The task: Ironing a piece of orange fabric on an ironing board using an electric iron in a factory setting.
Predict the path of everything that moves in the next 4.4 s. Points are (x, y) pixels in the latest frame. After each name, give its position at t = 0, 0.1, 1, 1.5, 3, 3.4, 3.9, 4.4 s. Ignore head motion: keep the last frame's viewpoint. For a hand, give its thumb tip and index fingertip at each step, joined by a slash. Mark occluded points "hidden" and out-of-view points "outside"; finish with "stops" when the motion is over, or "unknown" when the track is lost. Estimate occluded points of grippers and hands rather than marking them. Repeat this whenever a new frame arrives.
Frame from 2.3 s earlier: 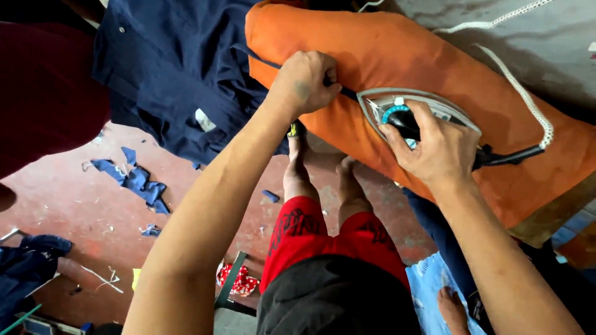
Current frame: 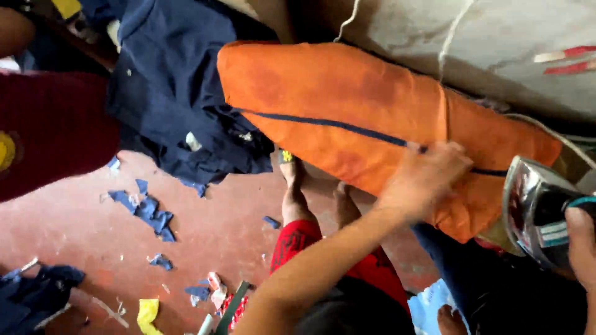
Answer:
electric iron with teal dial: hidden (537, 208) (413, 143) (398, 140) (385, 134) (380, 132) (374, 130) (374, 129)
narrow navy fabric strip: (377, 136) (377, 136) (345, 121) (337, 119) (328, 112) (322, 109) stops
left hand: (436, 182)/(454, 157) (343, 150)/(349, 139) (295, 104)/(288, 100) (315, 112)/(302, 106) (311, 107)/(308, 113) (309, 107)/(309, 111) (312, 105)/(311, 107) (319, 111)/(315, 112)

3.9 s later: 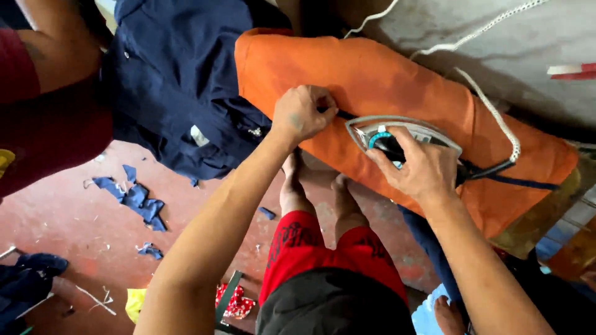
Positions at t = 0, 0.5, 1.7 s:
electric iron with teal dial: (402, 144) (403, 142) (415, 150)
right hand: (377, 149)/(389, 133) (375, 146)/(393, 130) (385, 150)/(406, 133)

